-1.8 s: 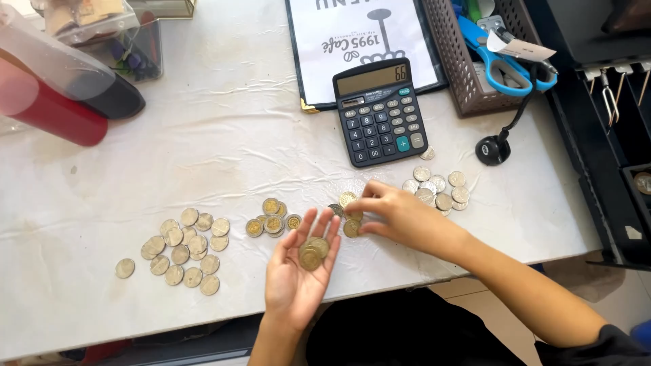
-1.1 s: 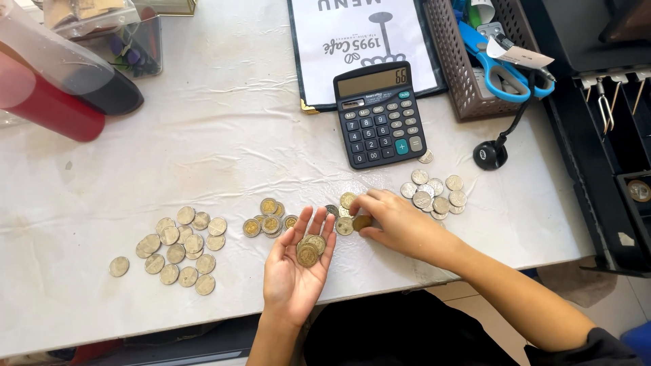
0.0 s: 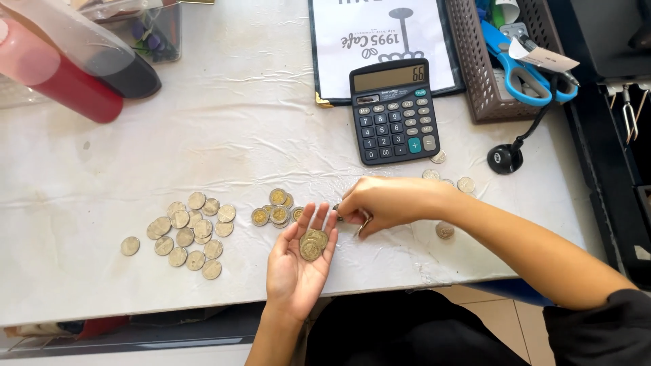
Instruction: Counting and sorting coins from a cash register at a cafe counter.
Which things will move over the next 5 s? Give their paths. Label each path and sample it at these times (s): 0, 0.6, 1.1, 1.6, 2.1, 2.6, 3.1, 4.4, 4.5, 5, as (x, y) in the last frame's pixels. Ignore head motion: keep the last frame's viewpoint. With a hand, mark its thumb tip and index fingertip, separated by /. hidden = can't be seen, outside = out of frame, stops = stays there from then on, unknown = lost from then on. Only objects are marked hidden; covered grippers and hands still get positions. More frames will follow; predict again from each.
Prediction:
stack of gold coins: (312, 244) (304, 243) (333, 234) (350, 227) (354, 225) (358, 225) (358, 225) (397, 193) (436, 177) (451, 211)
left hand: (294, 225)/(311, 204) (298, 217)/(305, 220) (317, 223)/(336, 204) (330, 210)/(361, 189) (333, 212)/(364, 190) (333, 213)/(365, 194) (332, 213)/(364, 196) (396, 243)/(389, 192) (407, 236)/(407, 188) (354, 217)/(345, 209)
right hand: (368, 238)/(368, 220) (357, 225)/(346, 206) (359, 216)/(360, 199) (363, 227)/(358, 215) (370, 220)/(362, 210) (369, 226)/(366, 209) (364, 230)/(365, 212) (404, 206)/(393, 178) (450, 183)/(435, 161) (468, 186)/(432, 188)

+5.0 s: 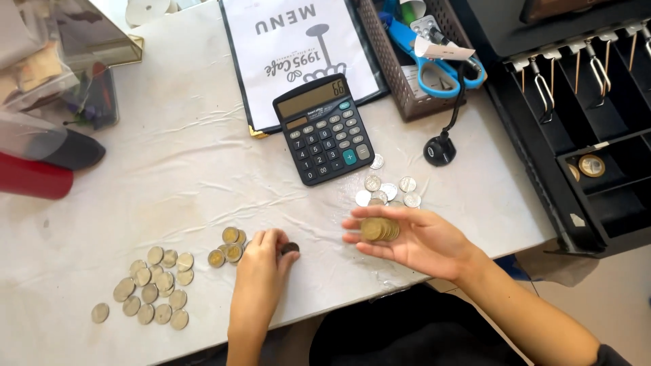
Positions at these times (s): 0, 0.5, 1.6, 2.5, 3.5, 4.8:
black calculator: (323, 129) (323, 129) (303, 141) (301, 140) (301, 146) (301, 146)
stack of gold coins: (379, 230) hidden (576, 218) (576, 218) hidden hidden
bunch of gold-and-silver coins: (229, 248) (229, 248) (229, 248) (229, 248) (229, 248) (276, 240)
left hand: (295, 249)/(285, 242) (438, 250)/(455, 219) (321, 200)/(268, 157) (315, 196)/(277, 161) (282, 210)/(262, 182) (235, 245)/(230, 232)
right hand: (389, 204)/(357, 210) (504, 213)/(492, 200) (346, 171)/(338, 160) (322, 166)/(305, 159) (336, 222)/(321, 209) (274, 209)/(257, 222)

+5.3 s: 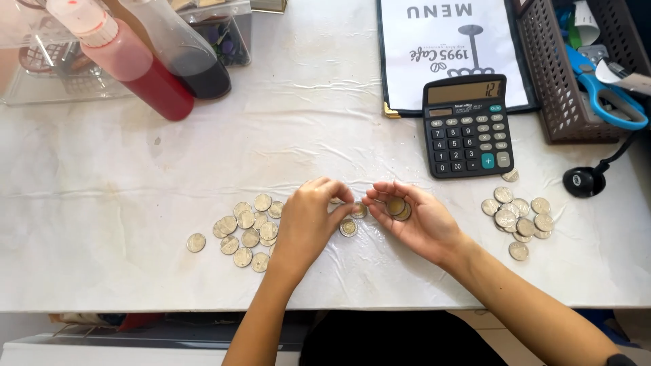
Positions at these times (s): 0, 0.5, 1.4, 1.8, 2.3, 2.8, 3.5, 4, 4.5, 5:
bunch of gold-and-silver coins: (399, 208) (426, 207) (385, 221) (401, 219) (400, 222) (399, 226) (388, 230) (404, 236) (468, 232) (517, 220)
left hand: (359, 211)/(348, 202) (361, 216)/(351, 197) (368, 209)/(356, 200) (350, 235)/(345, 221) (350, 221)/(344, 206) (329, 226)/(308, 198) (330, 223)/(314, 207) (398, 243)/(402, 216) (424, 197)/(423, 198) (493, 201)/(478, 197)
right hand: (399, 183)/(377, 188) (422, 174)/(432, 196) (395, 196)/(366, 198) (407, 195)/(387, 195) (403, 200)/(384, 201) (402, 205)/(385, 207) (392, 207)/(366, 208) (410, 209)/(388, 213) (473, 218)/(435, 207) (521, 218)/(485, 196)

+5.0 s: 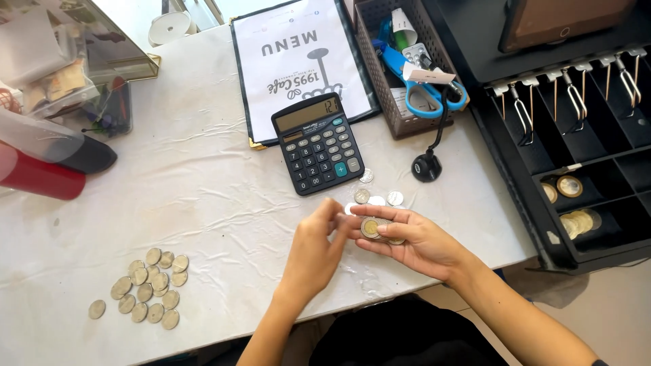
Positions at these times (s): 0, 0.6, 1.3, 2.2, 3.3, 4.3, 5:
bunch of gold-and-silver coins: (378, 230) (388, 224) (399, 219) (390, 224) (395, 219) (400, 204) outside
left hand: (350, 218)/(342, 216) (357, 213)/(350, 210) (347, 209)/(344, 217) (365, 225)/(357, 226) (379, 220)/(386, 205) (367, 189)/(394, 187) (364, 155)/(354, 129)
right hand: (378, 228)/(353, 211) (386, 221)/(361, 207) (394, 210)/(365, 202) (389, 226)/(362, 202) (402, 239)/(369, 198) (398, 240)/(399, 203) outside

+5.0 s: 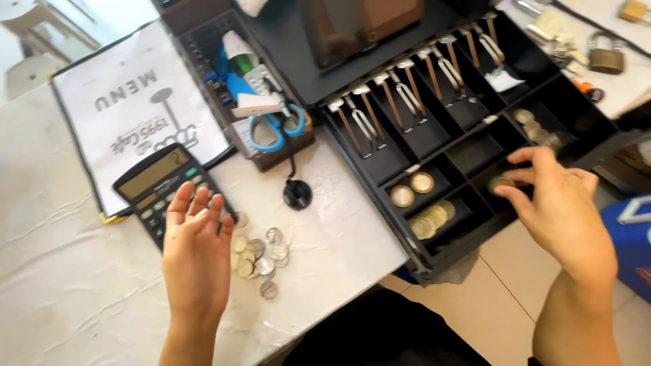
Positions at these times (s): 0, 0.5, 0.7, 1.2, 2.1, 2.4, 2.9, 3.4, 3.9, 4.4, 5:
black calculator: (171, 193) (171, 193) (168, 211) (169, 211) (171, 209) (173, 207) (176, 206) (175, 204) (152, 241) (136, 260) (136, 260)
bunch of gold-and-silver coins: (500, 185) (481, 199) stops
left hand: (203, 216)/(192, 184) (181, 263)/(120, 238) (192, 266)/(104, 237) (187, 265)/(120, 239) (186, 266)/(121, 238) (176, 264)/(129, 237) (171, 261)/(129, 236) (185, 264)/(124, 235) (150, 308)/(95, 276) (135, 343)/(114, 317) (235, 262)/(227, 248)
right hand: (503, 183)/(519, 159) (364, 275)/(359, 257) (244, 273)/(226, 258) (210, 241)/(185, 233) (206, 242)/(180, 234) (173, 234)/(147, 225) (198, 224)/(169, 218) (222, 237)/(204, 230) (204, 246)/(195, 228) (234, 224)/(217, 216) (251, 234)/(252, 226)

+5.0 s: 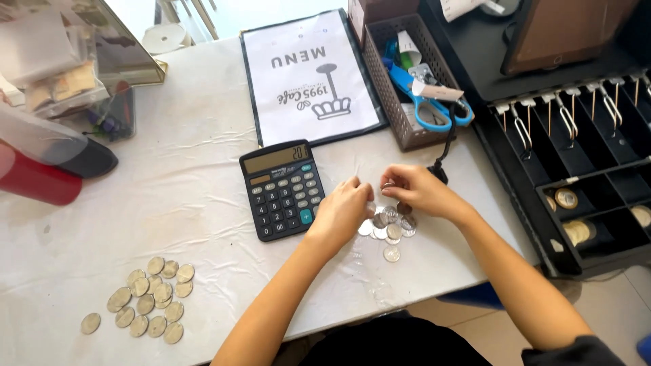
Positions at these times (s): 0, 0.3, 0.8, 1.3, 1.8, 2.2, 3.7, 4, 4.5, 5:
bunch of shiny silver coins: (388, 225) (418, 194) (439, 189) (442, 197) (421, 210) (428, 208) (399, 195) (389, 191) (380, 190) (385, 195)
left hand: (371, 211)/(369, 197) (407, 185)/(401, 176) (400, 231)/(406, 202) (398, 213)/(388, 203) (425, 190)/(412, 185) (427, 193)/(421, 184) (361, 184)/(390, 165) (362, 184)/(387, 166) (376, 193)/(373, 170) (382, 193)/(383, 174)
right hand: (385, 194)/(386, 189) (405, 173)/(397, 178) (440, 169)/(419, 166) (443, 178)/(421, 177) (423, 186)/(400, 190) (425, 183)/(409, 184) (395, 213)/(392, 191) (402, 209)/(408, 210) (431, 183)/(423, 185) (478, 215)/(474, 198)

